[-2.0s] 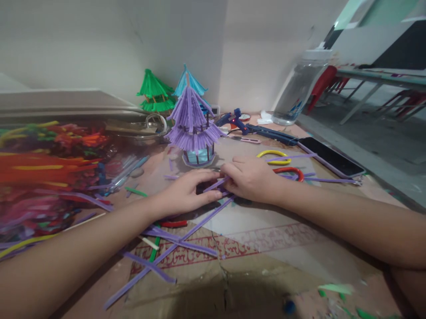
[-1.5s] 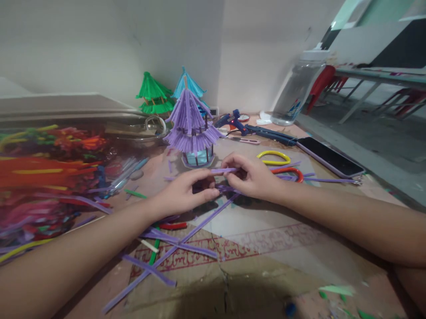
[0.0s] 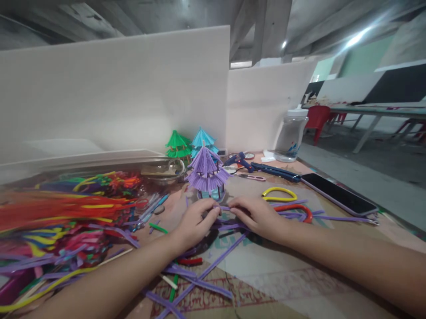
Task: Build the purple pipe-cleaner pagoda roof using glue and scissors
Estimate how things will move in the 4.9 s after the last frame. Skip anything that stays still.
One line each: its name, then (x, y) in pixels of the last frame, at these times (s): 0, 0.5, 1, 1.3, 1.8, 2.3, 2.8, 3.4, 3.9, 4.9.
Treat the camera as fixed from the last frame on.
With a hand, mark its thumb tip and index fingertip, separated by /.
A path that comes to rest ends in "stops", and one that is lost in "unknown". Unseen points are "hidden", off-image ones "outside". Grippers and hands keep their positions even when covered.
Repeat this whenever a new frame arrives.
long purple pipe cleaner: (226, 209) (226, 212) (278, 185) (266, 210) (250, 225) (243, 229) (240, 233) (238, 236) (236, 233) (232, 231)
left hand: (220, 207)/(216, 219) (217, 208)/(211, 224) (200, 141)/(193, 142) (208, 145)/(205, 150) (203, 147)/(203, 150) (202, 146)/(203, 150) (202, 147)/(202, 151) (203, 147)/(203, 151) (203, 148)/(203, 151) (200, 146)/(197, 144)
right hand: (231, 210)/(228, 211) (232, 212)/(234, 215) (241, 148)/(243, 155) (221, 151)/(227, 158) (214, 170)/(221, 176) (209, 170)/(214, 176) (209, 171)/(214, 177) stops

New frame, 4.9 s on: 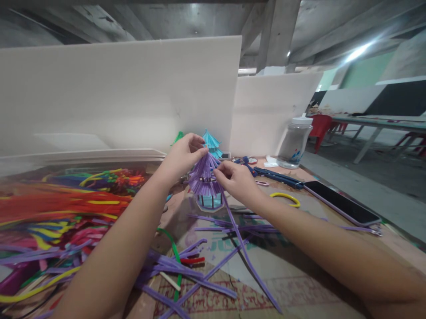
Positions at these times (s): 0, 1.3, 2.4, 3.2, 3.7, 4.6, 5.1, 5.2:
long purple pipe cleaner: (238, 234) (168, 203) (175, 205) (173, 203) (172, 203) (172, 203) (157, 198) (159, 196)
blue hot glue gun: (242, 162) (242, 162) (242, 164) (242, 163) (242, 164) (252, 159) (258, 157) (257, 157)
left hand: (209, 148)/(205, 146) (205, 143)/(202, 147) (210, 147)/(207, 151) (206, 147)/(204, 150) (205, 147)/(204, 151) (200, 144)/(199, 149) (187, 148)/(186, 151) (186, 144)/(184, 146)
right hand: (215, 172)/(217, 178) (216, 177)/(208, 174) (248, 169)/(251, 162) (245, 175)/(246, 166) (246, 175)/(246, 166) (252, 168)/(255, 165) (253, 162)/(255, 172) (252, 163)/(254, 172)

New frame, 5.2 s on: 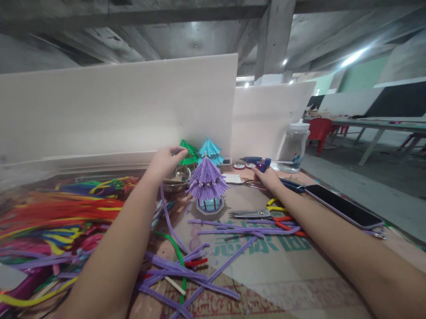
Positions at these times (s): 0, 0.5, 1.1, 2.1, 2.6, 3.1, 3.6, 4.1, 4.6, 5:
long purple pipe cleaner: (163, 202) (171, 203) (174, 207) stops
blue hot glue gun: (258, 162) (255, 165) (255, 167) (252, 159) (246, 162) (243, 163) (243, 164) stops
left hand: (189, 152)/(187, 154) (203, 151)/(200, 156) (206, 152)/(203, 156) (211, 157)/(210, 159) stops
right hand: (253, 168)/(254, 176) (250, 172)/(251, 173) (251, 173)/(252, 177) (243, 168)/(252, 176) (235, 171)/(246, 178) (233, 171)/(242, 172) (233, 174)/(241, 173) stops

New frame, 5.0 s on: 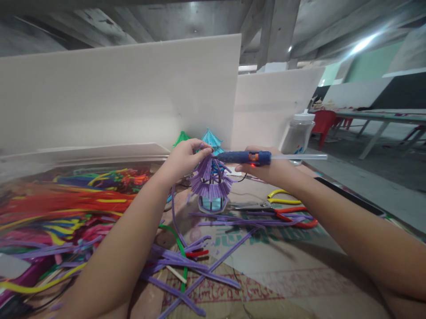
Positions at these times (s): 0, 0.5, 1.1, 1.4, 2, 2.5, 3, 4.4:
blue hot glue gun: (244, 158) (243, 159) (243, 161) (242, 161) (242, 162) (241, 162) (241, 165) (240, 167)
right hand: (233, 168)/(243, 167) (233, 170)/(244, 169) (234, 173)/(241, 170) (234, 173)/(243, 170) (233, 173)/(241, 170) (232, 173)/(238, 168) (233, 178)/(233, 167) (233, 181)/(232, 170)

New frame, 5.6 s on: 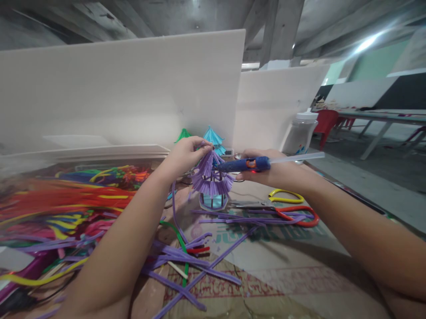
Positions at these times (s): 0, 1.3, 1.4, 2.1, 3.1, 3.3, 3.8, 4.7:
blue hot glue gun: (244, 165) (244, 165) (244, 165) (244, 162) (245, 158) (245, 156) (244, 156) (248, 148)
right hand: (236, 178)/(236, 167) (235, 176)/(237, 167) (235, 177)/(237, 168) (234, 173)/(242, 167) (235, 168)/(242, 161) (234, 167)/(242, 161) (233, 167)/(241, 160) (236, 154)/(252, 168)

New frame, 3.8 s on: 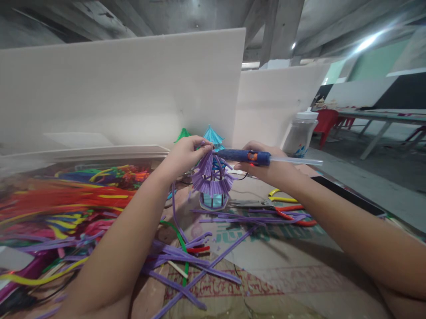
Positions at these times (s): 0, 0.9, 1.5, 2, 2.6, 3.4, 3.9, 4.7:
long purple pipe cleaner: (174, 198) (174, 197) (172, 197) (173, 197) (174, 188) (223, 161) (250, 174) (254, 224)
blue hot glue gun: (244, 156) (248, 147) (252, 148) (247, 151) (255, 144) (243, 159) hidden hidden
left hand: (213, 147)/(212, 150) (214, 147)/(213, 149) (210, 145)/(208, 148) (213, 146)/(211, 149) (186, 111)/(191, 124) (174, 94)/(186, 111) (219, 122)/(218, 138) (208, 130)/(207, 130)
right hand: (233, 166)/(241, 160) (236, 154)/(252, 168) (242, 157)/(247, 165) (236, 159)/(244, 166) (250, 152)/(252, 152) (252, 167)/(249, 163) (250, 132)/(241, 152) (227, 170)/(234, 179)

